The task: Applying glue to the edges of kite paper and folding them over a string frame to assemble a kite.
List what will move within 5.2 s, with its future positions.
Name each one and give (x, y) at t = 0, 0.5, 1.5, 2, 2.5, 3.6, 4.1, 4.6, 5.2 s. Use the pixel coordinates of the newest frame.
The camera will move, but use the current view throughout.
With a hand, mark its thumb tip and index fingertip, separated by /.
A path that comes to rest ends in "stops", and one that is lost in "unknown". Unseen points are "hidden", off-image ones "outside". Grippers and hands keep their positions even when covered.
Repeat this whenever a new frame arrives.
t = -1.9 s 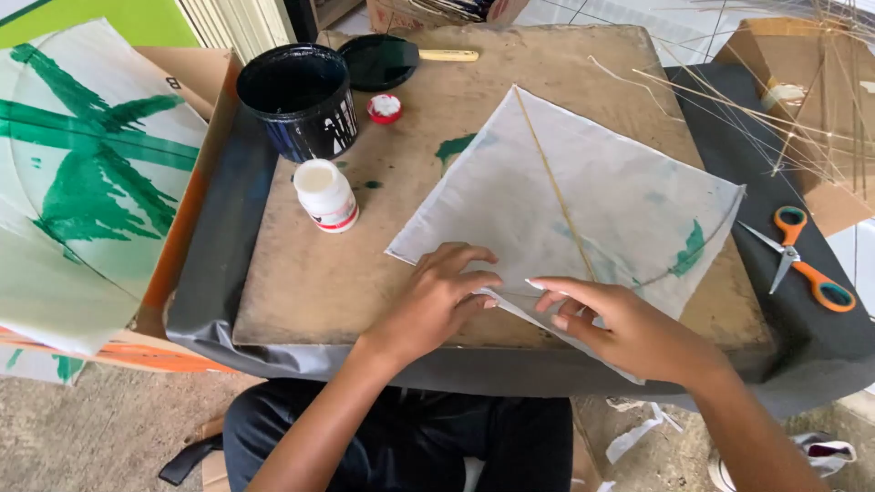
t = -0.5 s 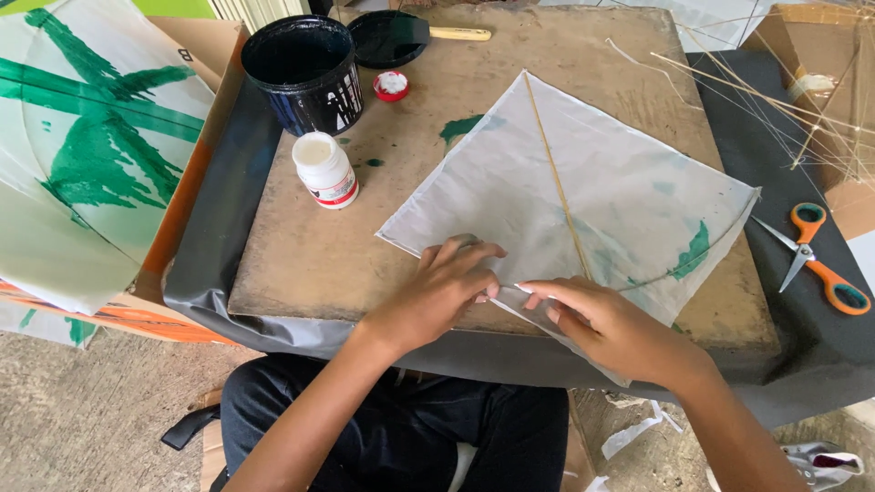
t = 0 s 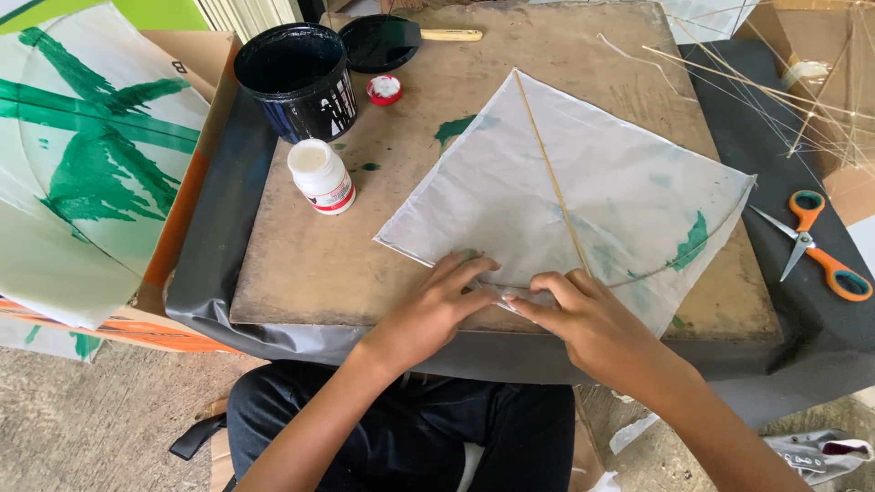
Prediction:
white paper kite with bamboo frame: (563, 205) (561, 203) (564, 204) (570, 204) (571, 209) (565, 184) stops
left hand: (477, 302)/(493, 306) (473, 304)/(492, 306) (474, 303)/(493, 303) (481, 304)/(495, 297) (504, 305)/(507, 288) (497, 263)/(508, 242) stops
right hand: (565, 315)/(519, 314) (556, 308)/(514, 311) (576, 317)/(503, 317) (591, 319)/(532, 308) (601, 324)/(535, 319) (598, 286)/(550, 280) (574, 286)/(530, 283) (575, 278)/(528, 274) (604, 284)/(546, 277)

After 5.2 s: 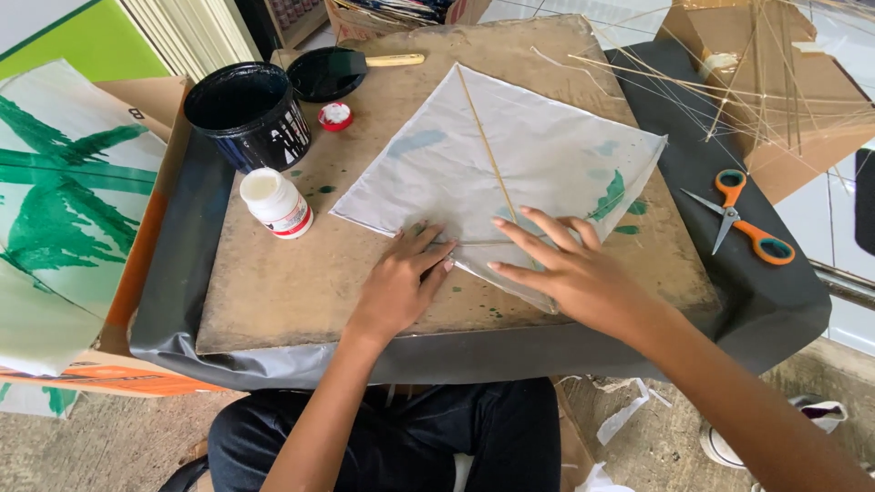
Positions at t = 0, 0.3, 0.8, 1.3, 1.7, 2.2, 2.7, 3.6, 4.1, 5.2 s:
left hand: (451, 263)/(458, 241) (449, 261)/(457, 242) (449, 269)/(457, 250) (438, 254)/(443, 255) (431, 255)/(434, 255) (435, 254)/(436, 251) (436, 251)/(436, 250) (438, 245)/(447, 222) (445, 250)/(444, 223) (458, 257)/(453, 228)
right hand: (552, 274)/(497, 273) (524, 284)/(483, 278) (534, 286)/(501, 253) (486, 278)/(473, 240) (459, 289)/(454, 257) (455, 287)/(450, 263) (459, 290)/(454, 262) (471, 266)/(471, 231) (486, 285)/(492, 267) (496, 280)/(486, 235)

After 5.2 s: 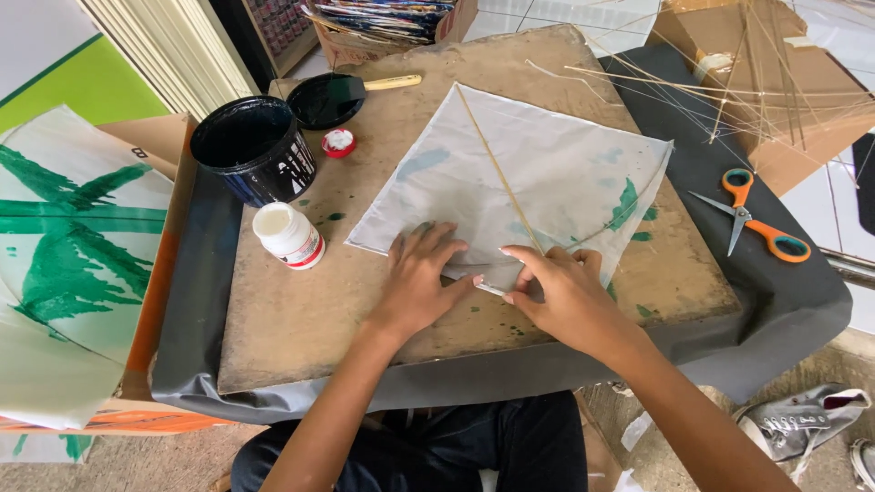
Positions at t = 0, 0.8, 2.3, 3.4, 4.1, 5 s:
left hand: (477, 278)/(468, 248) (464, 268)/(462, 240) (474, 276)/(478, 242) (494, 264)/(486, 232) (499, 296)/(514, 268) (515, 314)/(510, 311)
right hand: (517, 298)/(503, 253) (523, 290)/(518, 249) (531, 308)/(519, 248) (576, 314)/(565, 249) (550, 317)/(531, 268) (550, 344)/(527, 294)

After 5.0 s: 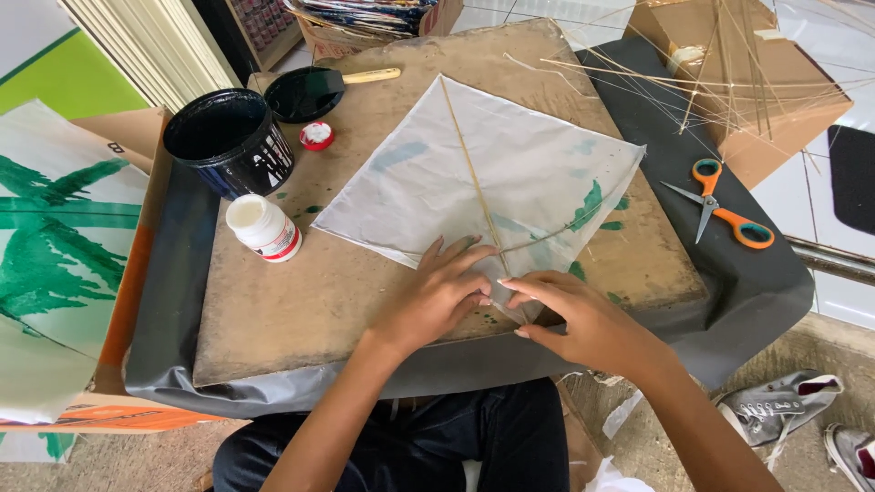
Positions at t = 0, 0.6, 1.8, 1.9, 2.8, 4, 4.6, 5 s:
left hand: (488, 302)/(484, 299) (485, 286)/(480, 285) (479, 288)/(474, 285) (478, 293)/(474, 286) (463, 286)/(463, 279) (446, 280)/(451, 277) (453, 273)/(463, 242) (435, 261)/(447, 227)
right hand: (522, 330)/(499, 281) (518, 325)/(497, 273) (505, 299)/(485, 264) (504, 297)/(486, 262) (509, 299)/(488, 258) (489, 296)/(471, 252) (494, 293)/(478, 253) (495, 294)/(478, 252)

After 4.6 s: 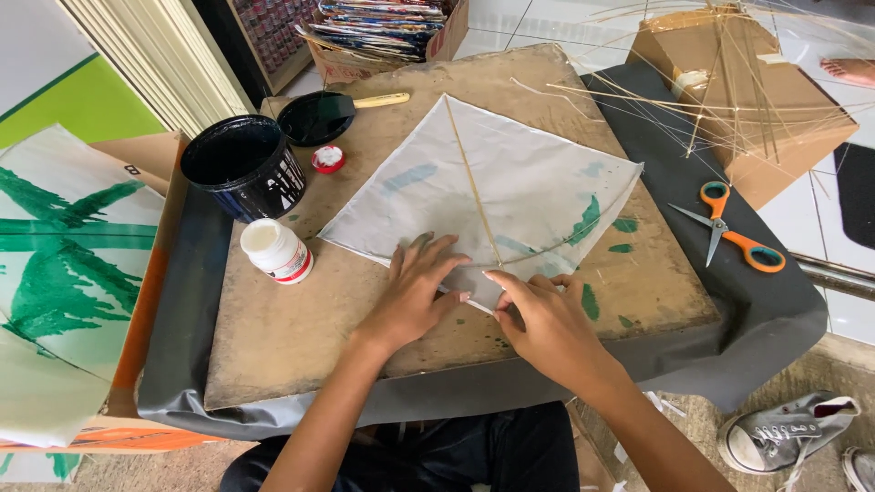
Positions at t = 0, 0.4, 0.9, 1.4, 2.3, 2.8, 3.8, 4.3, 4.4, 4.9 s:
left hand: (463, 295)/(472, 264) (445, 283)/(456, 249) (429, 263)/(444, 241) (356, 251)/(367, 231) (247, 263)/(232, 227) (273, 269)/(244, 212) (286, 275)/(255, 233) stops
right hand: (504, 315)/(488, 275) (505, 316)/(488, 274) (521, 287)/(502, 252) (455, 260)/(439, 232) (312, 248)/(274, 240) (309, 254)/(274, 252) (332, 265)/(288, 269) (329, 266)/(296, 276) (331, 267)/(297, 273) (340, 265)/(301, 276)

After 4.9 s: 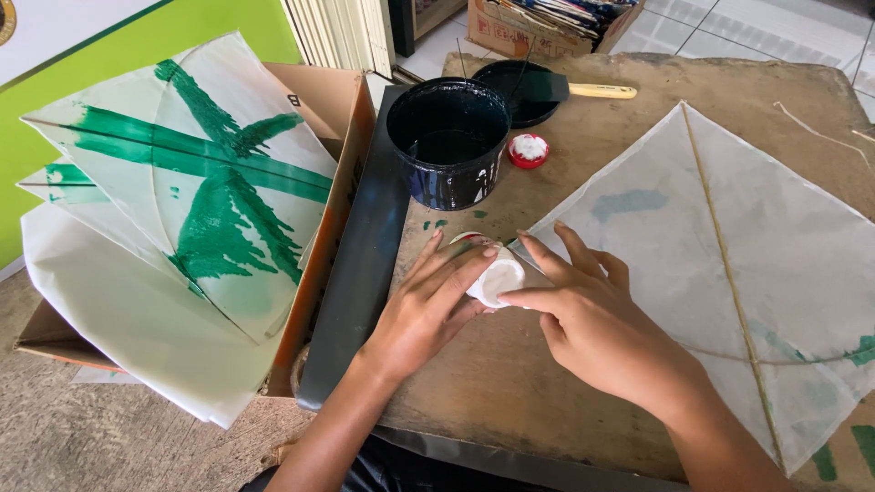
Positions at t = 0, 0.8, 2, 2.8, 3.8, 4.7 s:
white glue jar with red label: (489, 272) (458, 247) stops
left hand: (492, 305)/(492, 253) (487, 282)/(473, 235) (728, 394)/(738, 379) (713, 377)/(707, 347) (717, 387)/(712, 352) (721, 384)/(712, 354)
right hand: (556, 312)/(500, 308) (623, 329)/(585, 291) (811, 444)/(736, 424) (821, 475)/(763, 435) outside/(824, 474) outside/(791, 458)

